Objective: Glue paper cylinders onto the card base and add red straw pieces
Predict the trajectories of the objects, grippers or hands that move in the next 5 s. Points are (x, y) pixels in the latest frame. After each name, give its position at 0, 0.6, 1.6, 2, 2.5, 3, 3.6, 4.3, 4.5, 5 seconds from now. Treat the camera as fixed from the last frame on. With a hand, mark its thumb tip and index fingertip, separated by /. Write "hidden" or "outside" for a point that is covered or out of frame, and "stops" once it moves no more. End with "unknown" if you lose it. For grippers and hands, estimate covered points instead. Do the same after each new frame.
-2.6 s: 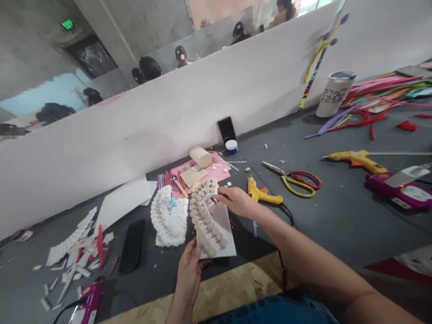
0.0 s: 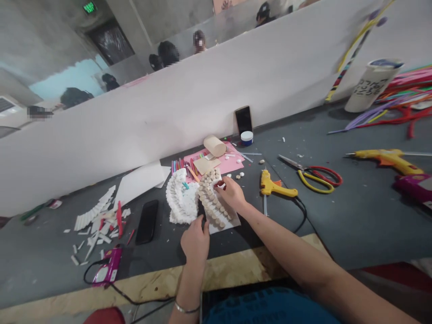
left hand: (204, 222)/(202, 217) (207, 223)/(205, 216) (211, 187)/(212, 175) (211, 186)/(212, 175) (211, 186)/(212, 175) (212, 185)/(212, 175) (210, 185)/(211, 175) stops

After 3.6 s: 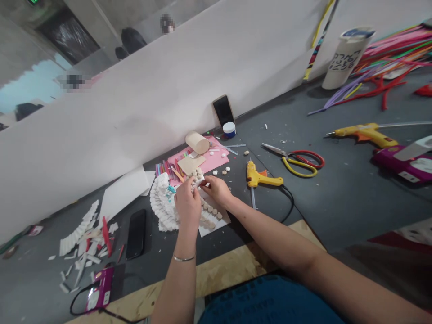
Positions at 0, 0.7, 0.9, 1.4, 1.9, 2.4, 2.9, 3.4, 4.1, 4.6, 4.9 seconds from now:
left hand: (195, 188)/(194, 177) (196, 188)/(195, 177) (197, 187)/(195, 176) (195, 187)/(192, 176) (196, 187)/(193, 179) (195, 186)/(191, 180) (197, 185)/(193, 180) (195, 186)/(191, 180) (181, 212)/(186, 211) (192, 222)/(193, 218) (199, 222)/(195, 213)
right hand: (203, 187)/(202, 188) (203, 188)/(203, 185) (204, 188)/(203, 185) (204, 188)/(203, 186) (204, 187)/(203, 187) (204, 186)/(203, 186) (204, 186)/(203, 186) (209, 187)/(206, 182) (247, 192)/(240, 189) (229, 208)/(223, 206) (230, 210)/(227, 202)

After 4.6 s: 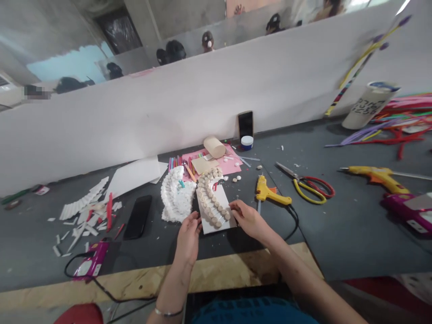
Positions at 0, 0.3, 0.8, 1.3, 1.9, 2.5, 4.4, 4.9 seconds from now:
white card base with beige paper-cylinder staircase: (215, 202) (216, 201) (222, 191) (218, 191) (213, 202) (218, 226) (222, 215) (222, 215)
left hand: (197, 216)/(198, 213) (205, 216)/(202, 208) (206, 211)/(216, 209) (216, 213)/(220, 207) (210, 229)/(212, 223) (217, 248)/(216, 245) unknown
right hand: (235, 212)/(229, 209) (236, 213)/(234, 205) (241, 201)/(242, 195) (274, 200)/(269, 193) (282, 201)/(277, 193) (294, 217)/(289, 208) unknown

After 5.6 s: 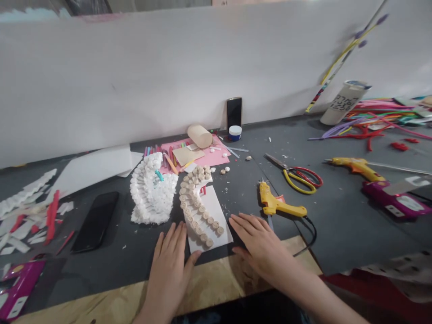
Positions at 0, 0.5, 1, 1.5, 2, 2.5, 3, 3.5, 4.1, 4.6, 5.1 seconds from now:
yellow hot glue gun: (273, 203) (273, 203) (273, 203) (273, 203) (273, 203) (273, 203) (273, 203) (271, 199) (314, 243) (273, 302) (274, 314)
small beige paper cylinder: (248, 157) (248, 157) (247, 158) (256, 162) (236, 260) (234, 268) (195, 255) (185, 252) (209, 251) (208, 254) (210, 256)
left hand: (195, 250)/(187, 226) (201, 242)/(199, 221) (186, 255)/(188, 254) (186, 253)/(192, 255) (228, 276)/(224, 256) (227, 276)/(229, 271) (193, 264)/(190, 252) (187, 258)/(184, 246) (209, 255)/(210, 248) (204, 257)/(207, 252) (205, 263)/(205, 255)
right hand: (239, 244)/(227, 223) (246, 243)/(232, 226) (253, 156)/(247, 157) (255, 166)/(249, 165) (232, 267)/(236, 250) (237, 263)/(239, 270) (300, 172)/(294, 156) (283, 209)/(274, 195) (298, 244)/(289, 252) (257, 311)/(262, 314) (255, 323)/(263, 323)

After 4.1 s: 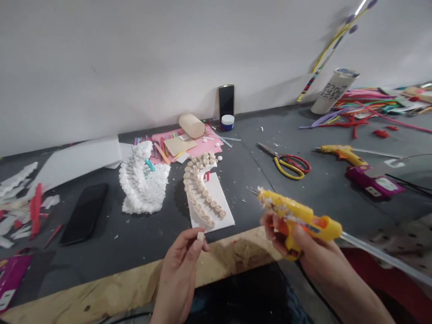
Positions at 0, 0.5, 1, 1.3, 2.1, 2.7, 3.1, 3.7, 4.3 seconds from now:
yellow hot glue gun: (297, 220) (258, 275) (259, 285) (254, 284) (248, 287) (245, 285) (246, 285) (247, 284) (248, 282)
small beige paper cylinder: (200, 237) (196, 240) (197, 243) (191, 245) (194, 252) (195, 250) stops
left hand: (199, 238)/(201, 232) (194, 240)/(198, 236) (195, 246)/(195, 239) (189, 251)/(191, 243) (191, 255)/(195, 246) (193, 252)/(196, 246) (193, 252)/(196, 245) stops
right hand: (283, 223)/(275, 231) (244, 284)/(249, 288) (241, 295)/(250, 296) (234, 297)/(243, 296) (227, 288)/(243, 296) (224, 301)/(240, 296) unknown

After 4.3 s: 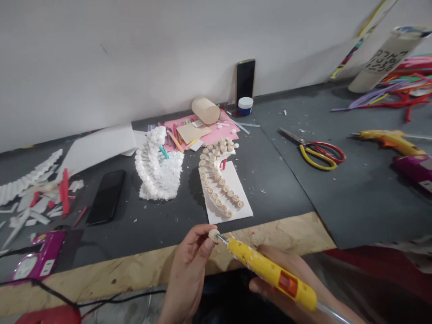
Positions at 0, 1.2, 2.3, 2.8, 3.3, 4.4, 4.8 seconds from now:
yellow hot glue gun: (269, 273) (271, 274) (310, 210) (324, 225) (324, 229) (315, 229) (311, 229)
small beige paper cylinder: (214, 236) (214, 234) (221, 219) (241, 217) (243, 208) (247, 206) (247, 205)
left hand: (211, 236)/(212, 230) (212, 234)/(212, 229) (219, 223)/(213, 216) (234, 220)/(235, 214) (240, 215)/(244, 209) stops
right hand: (248, 281)/(265, 283) (247, 279)/(268, 283) (290, 211)/(276, 214) (303, 229)/(295, 243) (304, 233)/(297, 244) (296, 234)/(285, 230) (292, 234)/(286, 235)

